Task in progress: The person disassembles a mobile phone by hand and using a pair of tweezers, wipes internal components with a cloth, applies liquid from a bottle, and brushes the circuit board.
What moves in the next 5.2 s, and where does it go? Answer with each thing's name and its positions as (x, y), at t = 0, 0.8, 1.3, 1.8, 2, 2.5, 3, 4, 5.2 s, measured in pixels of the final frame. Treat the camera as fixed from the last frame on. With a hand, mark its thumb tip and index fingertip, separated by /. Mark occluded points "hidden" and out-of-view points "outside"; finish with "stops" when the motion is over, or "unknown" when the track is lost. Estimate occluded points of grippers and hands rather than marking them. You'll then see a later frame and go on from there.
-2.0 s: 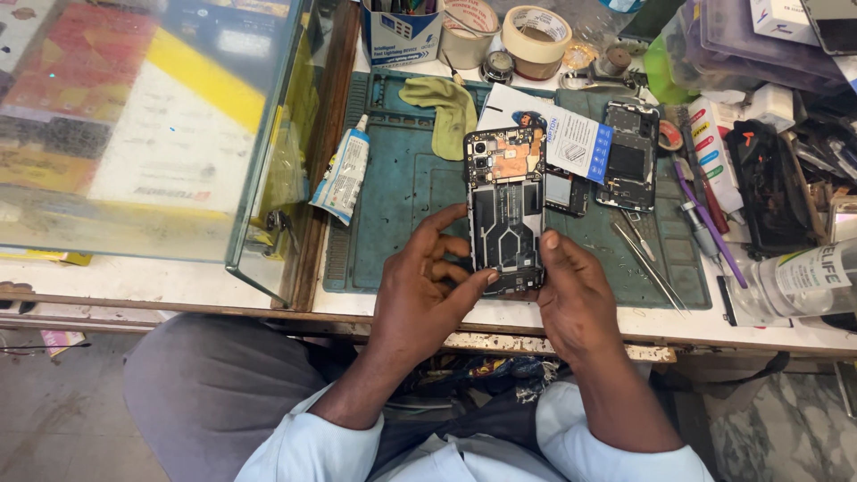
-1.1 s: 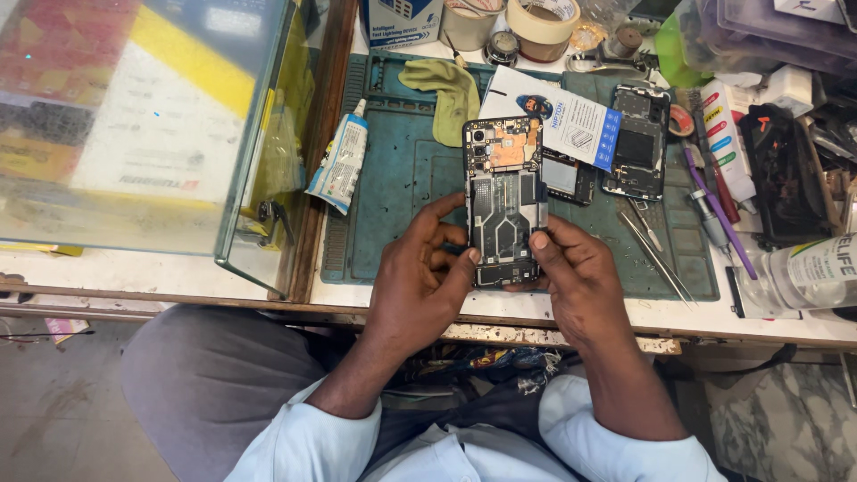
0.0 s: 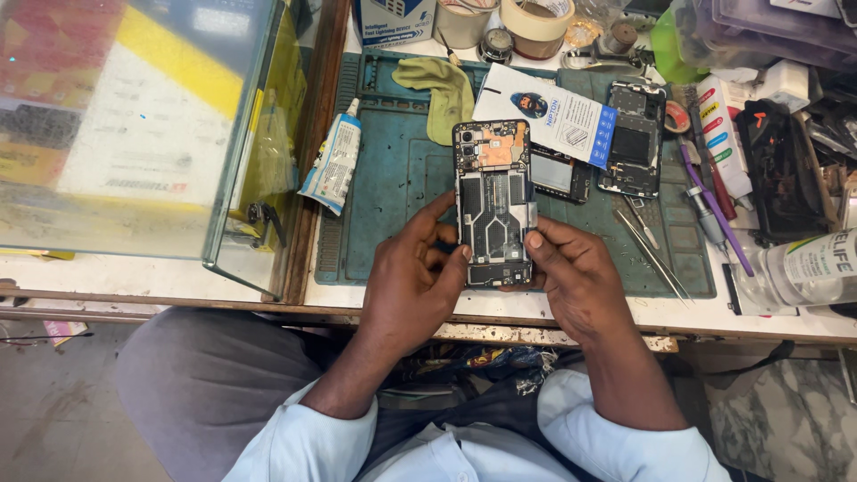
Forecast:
opened phone with exposed circuit board: (495, 204) (477, 205) (458, 192) (460, 173) (473, 168) (489, 173) (489, 179) (437, 179) (444, 186)
clear spray bottle: (806, 270) (806, 270) (841, 263) (807, 315) (672, 372) (622, 369) (592, 347) outside (827, 262)
purple toothbrush: (716, 210) (716, 210) (716, 210) (716, 210) (716, 210) (716, 210) (716, 210) (716, 210) (710, 178)
left hand: (465, 254)/(454, 191) (482, 265)/(456, 200) (475, 251)/(454, 196) (494, 246)/(459, 181) (509, 246)/(465, 181) (530, 268)/(470, 173) (528, 272)/(466, 173) (474, 249)/(427, 172) (468, 255)/(424, 179)
right hand: (533, 237)/(508, 221) (519, 235)/(497, 214) outside (771, 298)/outside (632, 362)/(747, 234) (563, 355)/(648, 221) (530, 336)/(587, 237) (813, 255)/outside (723, 224)/(719, 187)

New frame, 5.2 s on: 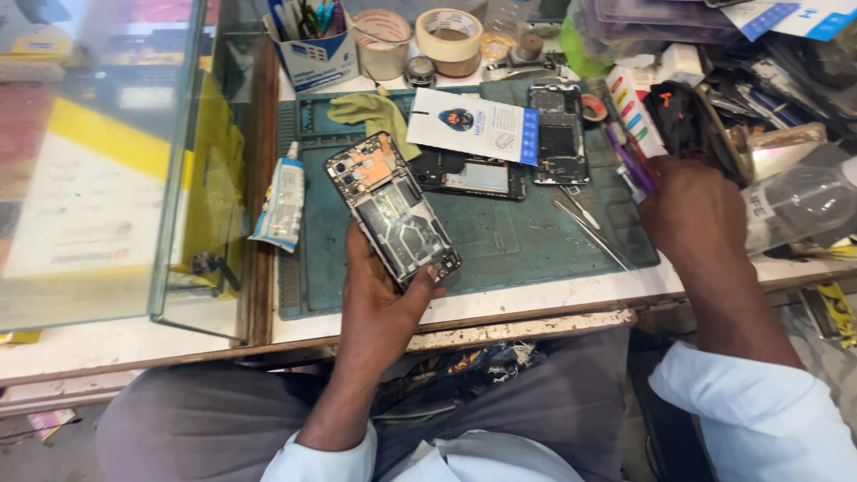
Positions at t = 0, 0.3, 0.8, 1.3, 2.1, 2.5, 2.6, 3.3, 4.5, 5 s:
opened phone with exposed circuit board: (392, 212) (408, 204) (416, 202) (418, 209) (430, 212) (424, 214) (420, 212) (419, 210) (461, 239) (460, 239)
purple toothbrush: (632, 161) (557, 267) (453, 386) (535, 266) (510, 275) (513, 279) (519, 260) (513, 264) (525, 202) (545, 165)
left hand: (428, 272)/(373, 208) (445, 263)/(389, 199) (453, 258)/(390, 197) (454, 266)/(398, 203) (453, 276)/(404, 206) (448, 270)/(413, 208) (448, 270)/(414, 208) (447, 263)/(418, 209) (471, 300)/(451, 226) (465, 304)/(440, 226)
right hand: (660, 199)/(650, 166) (598, 270)/(591, 272) (507, 376)/(496, 384) (551, 269)/(560, 272) (535, 269)/(550, 257) (539, 264)/(544, 260) (537, 260)/(546, 253) (531, 263)/(544, 261) (535, 206)/(559, 197) (561, 164)/(579, 172)

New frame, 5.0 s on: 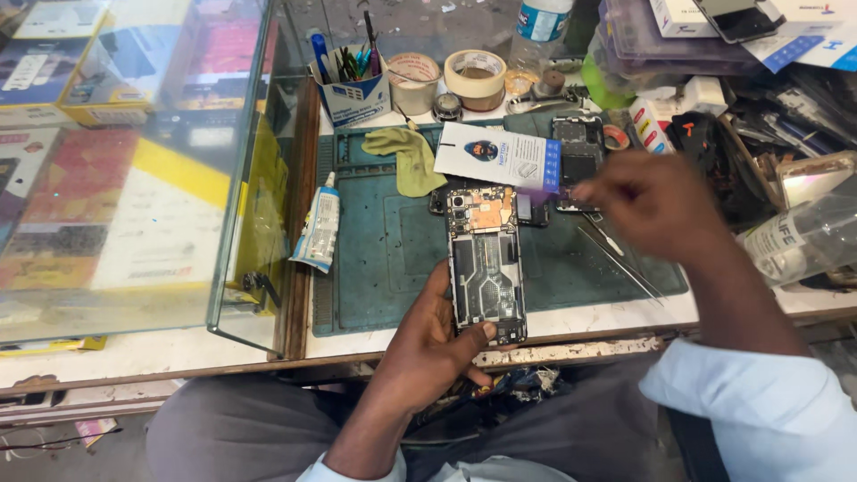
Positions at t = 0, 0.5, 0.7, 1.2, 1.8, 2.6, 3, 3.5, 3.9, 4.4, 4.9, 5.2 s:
opened phone with exposed circuit board: (486, 266) (461, 262) (470, 264) (495, 309) (448, 251) (448, 244) (448, 244) (447, 243) (446, 243) (445, 248) (450, 246) (494, 264)
purple toothbrush: (569, 195) (647, 164) (655, 142) (648, 185) stops
left hand: (491, 330)/(466, 254) (476, 317)/(452, 252) (489, 322)/(462, 250) (513, 428)/(481, 292) (478, 314)/(447, 252) (475, 303)/(448, 247) (466, 298)/(449, 249) (464, 296)/(447, 249) (462, 296)/(444, 248) (463, 296)/(444, 248) (474, 306)/(451, 252) (510, 331)/(497, 279)
right hand: (586, 195)/(604, 202) (665, 204)/(655, 191) (655, 187)/(654, 161) (579, 280)/(577, 266) (549, 320)/(523, 309) (511, 314)/(508, 305) (510, 311)/(509, 302) (509, 309)/(507, 300) (508, 307)/(504, 297) (507, 306)/(501, 296) (513, 314)/(510, 298) (569, 328)/(559, 311)

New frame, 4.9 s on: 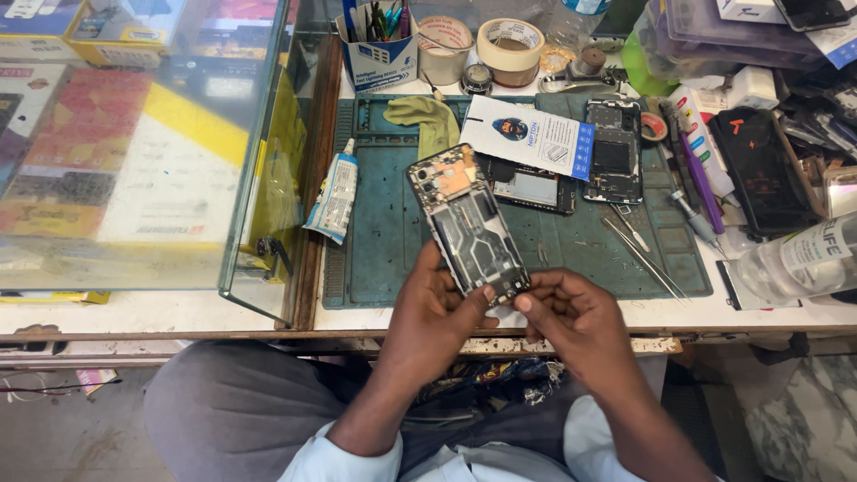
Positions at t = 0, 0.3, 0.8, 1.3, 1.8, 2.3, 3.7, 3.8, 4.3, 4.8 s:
opened phone with exposed circuit board: (469, 228) (513, 250) (477, 248) (355, 145) (347, 152) (382, 148) (381, 160) (382, 161) (395, 167) (411, 175)
left hand: (489, 291)/(468, 234) (524, 320)/(514, 266) (477, 288)/(477, 260) (370, 185)/(365, 162) (366, 188)/(361, 163) (398, 190)/(391, 161) (398, 204)/(394, 175) (397, 204)/(393, 175) (410, 212)/(405, 180) (424, 220)/(421, 191)
right hand: (526, 302)/(524, 286) (582, 322)/(573, 303) (545, 328)/(545, 283) (543, 280)/(551, 267) (579, 260)/(585, 254) (700, 183)/(702, 173) (676, 120)/(696, 116) (656, 118)/(695, 121) (659, 125)/(701, 124) (673, 134)/(705, 121)

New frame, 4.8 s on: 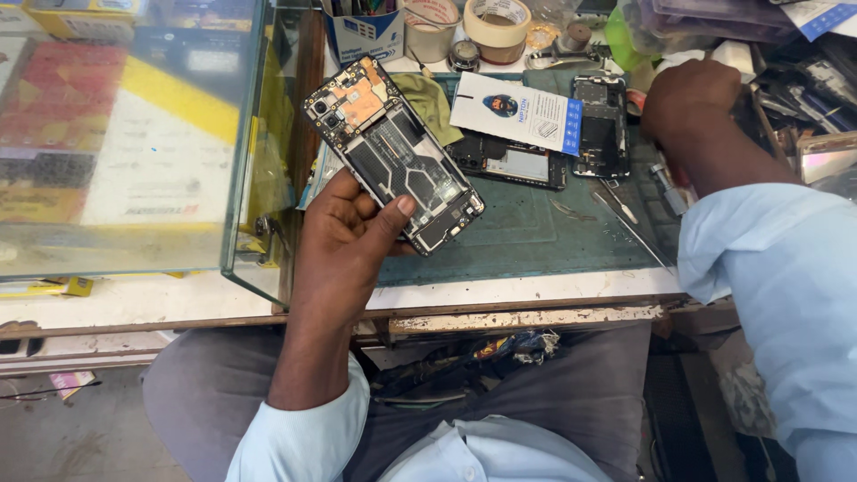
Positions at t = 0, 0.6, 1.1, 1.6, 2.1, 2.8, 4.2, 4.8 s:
opened phone with exposed circuit board: (394, 155) (404, 161) (397, 163) (397, 166) (397, 164) (377, 156) (349, 127) (334, 69)
red-handled paintbrush: hidden hidden (757, 185) (704, 257) (652, 247) (598, 276) (489, 230) (489, 154)
left hand: (408, 201)/(404, 172) (416, 204)/(412, 173) (410, 207)/(406, 179) (412, 209)/(409, 185) (411, 210)/(407, 182) (394, 200)/(389, 171) (380, 175)/(367, 146) (369, 119)/(355, 90)
right hand: (647, 112)/(677, 100) (648, 119)/(686, 97) (746, 190)/(762, 161) (664, 264)/(680, 256) (611, 256)/(625, 250) (584, 266)/(591, 270) (469, 220)/(478, 217) (450, 141)/(455, 154)

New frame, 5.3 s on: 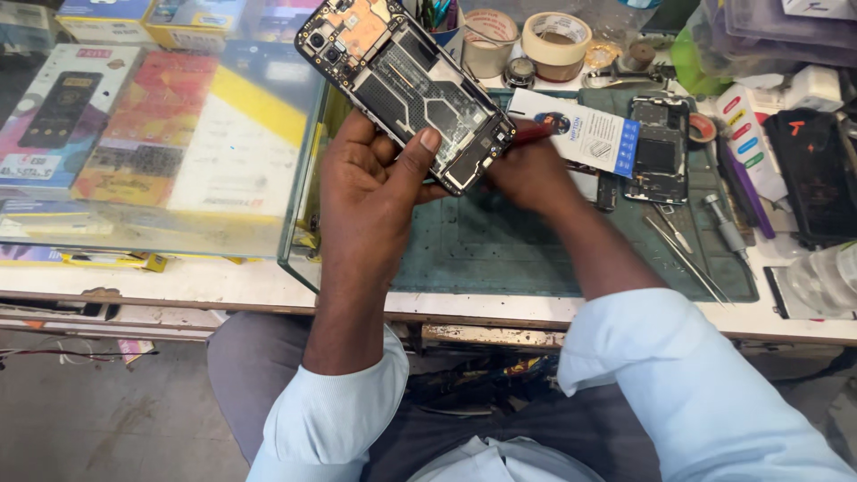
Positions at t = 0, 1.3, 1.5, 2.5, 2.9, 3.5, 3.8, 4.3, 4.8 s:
opened phone with exposed circuit board: (404, 86) (435, 104) (430, 106) (436, 109) (434, 104) (444, 99) (426, 100) (421, 102) (417, 96)
red-handled paintbrush: (525, 134) (504, 249) (580, 213) (753, 281) (666, 257) (616, 236) (623, 250) (589, 274) (568, 168)
left hand: (432, 132)/(420, 101) (452, 154)/(443, 120) (450, 154)/(441, 121) (455, 163)/(448, 127) (455, 157)/(445, 122) (466, 153)/(456, 118) (449, 153)/(440, 121) (443, 152)/(434, 120) (439, 146)/(428, 111)
right hand: (477, 157)/(478, 142) (478, 261)/(478, 261) (550, 209)/(548, 215) (709, 271)/(717, 281) (615, 246)/(614, 257) (585, 221)/(582, 237) (603, 234)/(598, 242) (569, 272)/(563, 272) (527, 160)/(528, 183)

